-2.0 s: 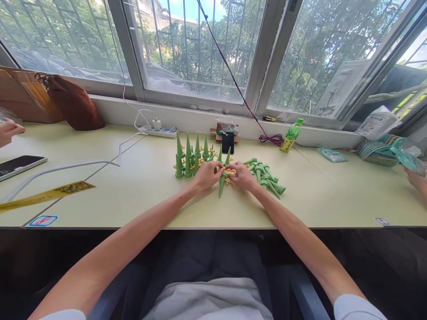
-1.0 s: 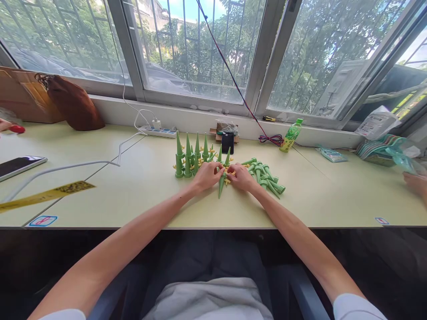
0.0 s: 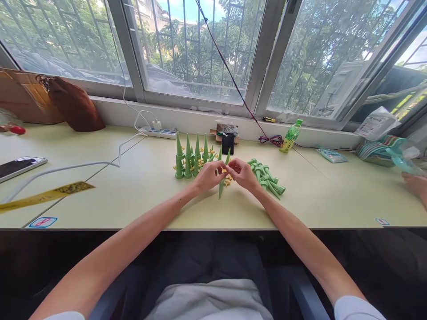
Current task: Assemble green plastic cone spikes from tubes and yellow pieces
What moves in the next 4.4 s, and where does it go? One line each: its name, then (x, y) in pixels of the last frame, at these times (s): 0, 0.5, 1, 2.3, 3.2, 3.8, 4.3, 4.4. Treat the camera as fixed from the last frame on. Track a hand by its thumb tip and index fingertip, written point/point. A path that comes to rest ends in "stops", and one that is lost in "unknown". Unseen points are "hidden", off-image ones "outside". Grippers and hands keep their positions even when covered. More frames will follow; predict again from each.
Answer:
green plastic cone spike: (222, 184) (222, 184) (221, 185) (220, 167) (223, 167) (223, 164) stops
small yellow plastic piece: (225, 169) (227, 166) (235, 160) (227, 163) stops
left hand: (229, 173)/(227, 172) (227, 168)/(225, 173) (227, 175)/(226, 173) (230, 166)/(223, 158) (227, 169)/(226, 161) (227, 167)/(227, 160) (222, 153)/(222, 172) (224, 154)/(223, 172)
right hand: (226, 168)/(229, 169) (228, 165)/(229, 166) (238, 157)/(237, 159) (230, 161)/(229, 167) (228, 164)/(230, 171) (230, 162)/(234, 169) (229, 163)/(229, 168) (228, 164)/(229, 168)

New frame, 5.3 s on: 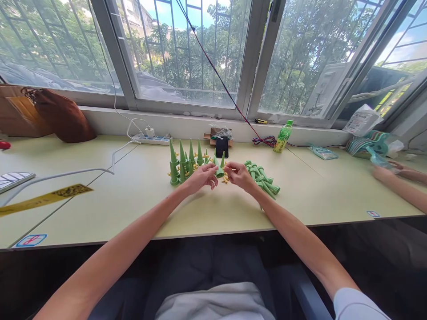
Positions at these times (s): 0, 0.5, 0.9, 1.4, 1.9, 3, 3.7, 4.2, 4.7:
green plastic cone spike: (220, 172) (219, 166) (221, 163) (220, 167) (220, 170) stops
left hand: (221, 168)/(216, 172) (223, 172)/(217, 173) (221, 169)/(221, 170) (221, 162)/(220, 177) (222, 166)/(221, 176) (223, 173)/(219, 174) (224, 174)/(214, 176) (223, 172)/(221, 166) (224, 169)/(221, 161)

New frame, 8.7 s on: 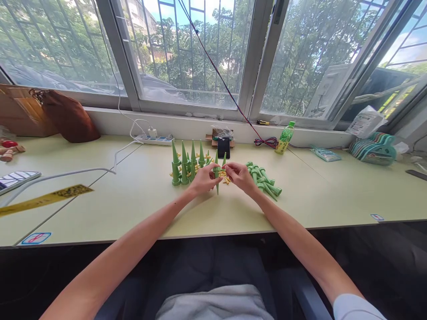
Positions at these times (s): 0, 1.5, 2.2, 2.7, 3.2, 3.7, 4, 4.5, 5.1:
right hand: (224, 167)/(222, 171) (223, 171)/(223, 172) (223, 170)/(225, 171) (223, 171)/(224, 172) (223, 171)/(224, 173) (222, 171)/(224, 176) (223, 170)/(227, 177) (221, 173)/(229, 179) (221, 171)/(231, 181)

